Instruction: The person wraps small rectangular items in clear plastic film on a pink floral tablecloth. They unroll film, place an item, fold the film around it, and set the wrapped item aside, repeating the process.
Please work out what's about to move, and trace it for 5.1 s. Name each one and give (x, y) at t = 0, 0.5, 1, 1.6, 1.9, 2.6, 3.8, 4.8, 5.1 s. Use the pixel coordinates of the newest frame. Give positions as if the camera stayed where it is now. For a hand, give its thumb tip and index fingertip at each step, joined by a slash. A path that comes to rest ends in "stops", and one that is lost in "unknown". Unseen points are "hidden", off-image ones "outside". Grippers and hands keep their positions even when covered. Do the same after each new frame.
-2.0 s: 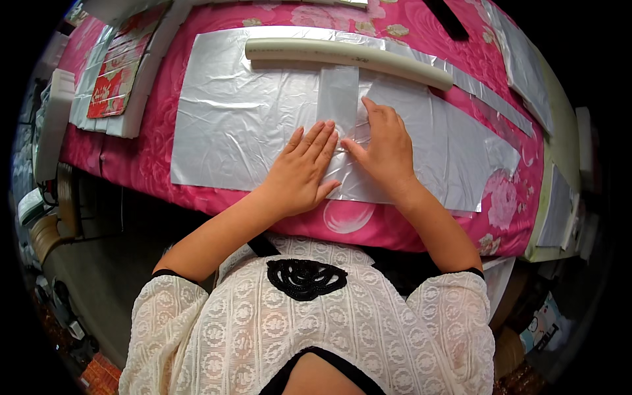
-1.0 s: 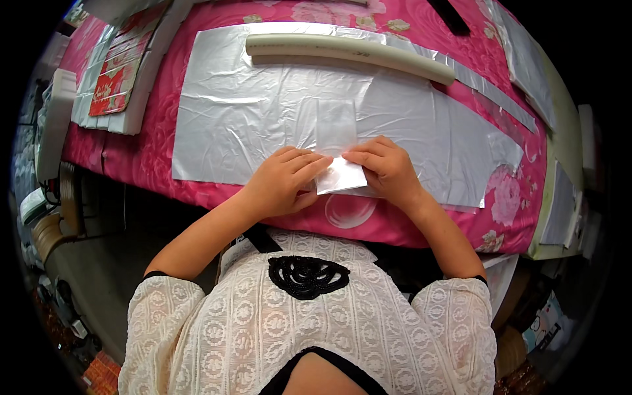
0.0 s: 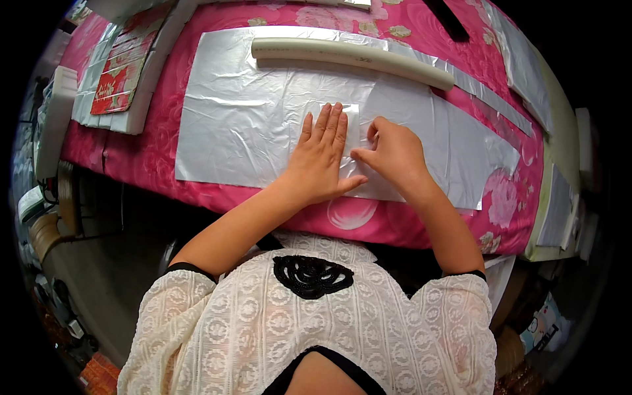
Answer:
white plastic pipe: (355, 55) (355, 55) (355, 55) (355, 55) (355, 55) (373, 117) (419, 154) (428, 155) (415, 152)
translucent plastic bag: (342, 128) (294, 164) (267, 211) outside outside stops
translucent plastic bag: (291, 109) (291, 109) (291, 109) (291, 109) (291, 109) (291, 109) (405, 138) (344, 125) (324, 119)
left hand: (360, 173)/(343, 112) (257, 229)/(264, 225) (251, 217)/(250, 212) (254, 182)/(263, 174) (253, 177)/(261, 170) (353, 169)/(361, 111) (410, 185)/(422, 141) (283, 125)/(281, 128) (220, 113)/(220, 113)
right hand: (360, 149)/(370, 137) (267, 180)/(270, 138) (279, 201)/(281, 196) outside outside (399, 172)/(405, 143) (510, 174)/(514, 165) (400, 231)/(423, 219) (395, 237)/(406, 236)

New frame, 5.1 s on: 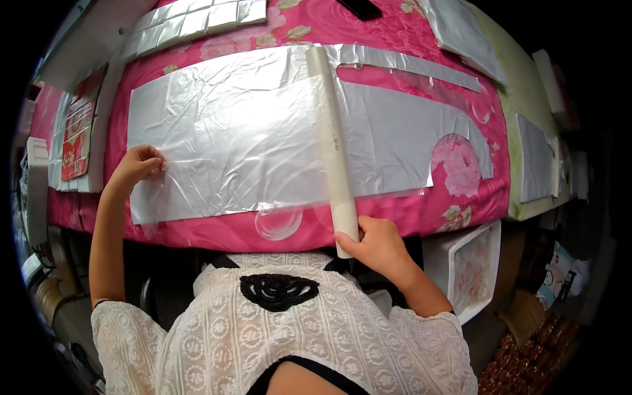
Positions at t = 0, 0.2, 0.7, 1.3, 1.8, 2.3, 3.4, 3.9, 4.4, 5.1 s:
white plastic pipe: (334, 146) (334, 147) (336, 151) (335, 141) (335, 141) (335, 141) (264, 155) (164, 180) (134, 194) (178, 177)
translucent plastic bag: (257, 138) (257, 137) (264, 137) (267, 124) (272, 119) (256, 117) (226, 135) (165, 158) (140, 169) (183, 157)
left hand: (159, 159)/(160, 159) (157, 140)/(162, 125) (318, 163)/(316, 121) (316, 164)/(314, 122) unknown
right hand: (338, 236)/(355, 232) (339, 236)/(354, 232) (338, 238)/(358, 235) (364, 47)/(351, 48) (511, 38)/(501, 26) (149, 135)/(151, 124) (232, 222)/(219, 197) (173, 183)/(155, 162) (109, 169)/(121, 119) (146, 154)/(153, 131)

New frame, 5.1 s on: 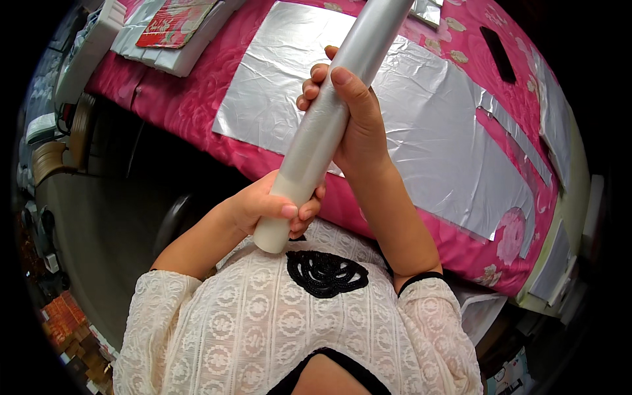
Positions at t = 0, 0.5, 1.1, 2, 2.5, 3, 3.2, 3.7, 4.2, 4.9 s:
white plastic pipe: (331, 114) (334, 125) (308, 167) (369, 157) (377, 156) (401, 85) (418, 56) (416, 70) stops
translucent plastic bag: (338, 97) (341, 120) (326, 153) (385, 129) (390, 124) (381, 130) (383, 125) (382, 133) (372, 159) (393, 111)
left hand: (291, 208)/(324, 192) (292, 171)/(303, 181) (269, 205)/(285, 215) (340, 166)/(358, 136) (348, 236)/(377, 191) (356, 240)/(381, 199) (352, 237)/(381, 203) (344, 208)/(350, 202) (350, 161)/(376, 142) (374, 171)/(388, 126)
right hand: (341, 70)/(329, 51) (363, 71)/(364, 68) (392, 91)/(391, 97) (433, 71)/(431, 73) (433, 84)/(435, 74) (412, 98)/(410, 78) (426, 67)/(426, 48) (390, 178)/(373, 152) (390, 160)/(383, 145) (397, 135)/(401, 132)

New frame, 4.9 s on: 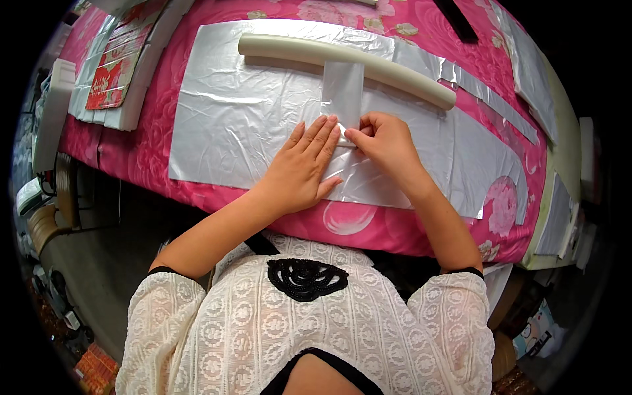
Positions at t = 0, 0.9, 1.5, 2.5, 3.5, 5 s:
translucent plastic bag: (341, 109) (337, 153) (340, 155) (339, 127) (341, 121) outside
left hand: (334, 177)/(338, 128) (315, 202)/(325, 178) (313, 190)/(333, 169) (320, 133)/(307, 99) (309, 172)/(303, 134) (248, 192)/(246, 164)
right hand: (350, 134)/(356, 128) (350, 171)/(342, 161) (355, 177)/(349, 162) (357, 130)/(358, 141) (329, 136)/(334, 100) outside

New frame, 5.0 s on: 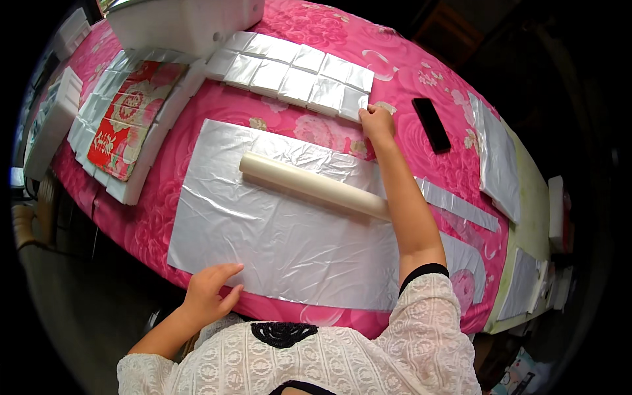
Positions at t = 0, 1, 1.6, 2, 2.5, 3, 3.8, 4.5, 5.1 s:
white plastic pipe: (318, 188) (372, 252) (382, 261) (389, 264) (374, 256) (382, 262) stops
translucent plastic bag: (301, 227) (301, 227) (416, 268) (366, 247) (310, 217) (314, 223) (336, 228) (318, 212) (333, 221)
left hand: (239, 288)/(240, 267) (371, 286)/(386, 247) (375, 294)/(396, 262) (387, 277)/(384, 269) (237, 208)/(237, 208) (239, 188)/(256, 171) (361, 267)/(370, 237) stops
right hand: (360, 108)/(366, 107) (424, 262)/(436, 243) (478, 270)/(480, 270) (365, 310)/(369, 296) (351, 332)/(369, 329) (358, 335)/(367, 333) (382, 257)/(383, 270) (483, 188)/(479, 181) (533, 195)/(531, 180)

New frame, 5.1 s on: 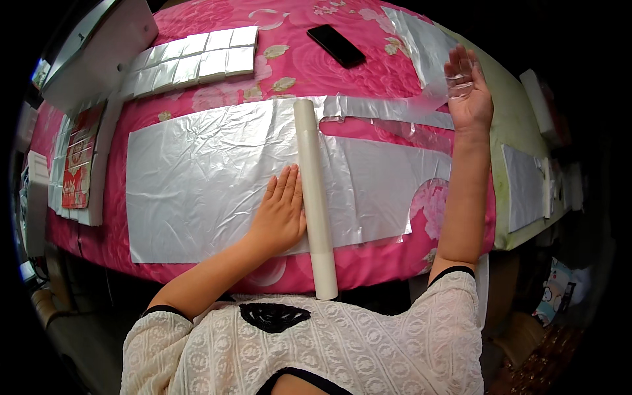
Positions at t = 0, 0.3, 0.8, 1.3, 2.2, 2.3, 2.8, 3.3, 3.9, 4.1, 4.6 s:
white plastic pipe: (314, 196) (314, 196) (314, 196) (306, 201) (155, 215) (149, 214) (155, 216) (190, 214) (209, 256) (210, 257) (212, 282)
translucent plastic bag: (259, 173) (244, 164) (208, 166) (249, 185) (151, 190) (146, 195) (154, 205) (184, 208) (205, 245) (205, 247) (298, 159)
left hand: (301, 210)/(298, 174) (309, 209)/(300, 172) (301, 200)/(298, 168) (238, 203)/(231, 156) (173, 282)/(146, 261) (175, 282)/(146, 260) (183, 297)/(177, 262) (183, 269)/(201, 262) (187, 306)/(210, 301) (192, 307)/(211, 299) (189, 328)/(199, 313)
right hand: (477, 65)/(467, 49) (150, 161)/(140, 143) (195, 230)/(175, 193) (301, 232)/(291, 201) (137, 214)/(128, 198) (127, 202)/(121, 179) (119, 175)/(134, 155) (165, 184)/(181, 170) (231, 163)/(239, 168) (229, 174)/(237, 176) (339, 99)/(340, 102)

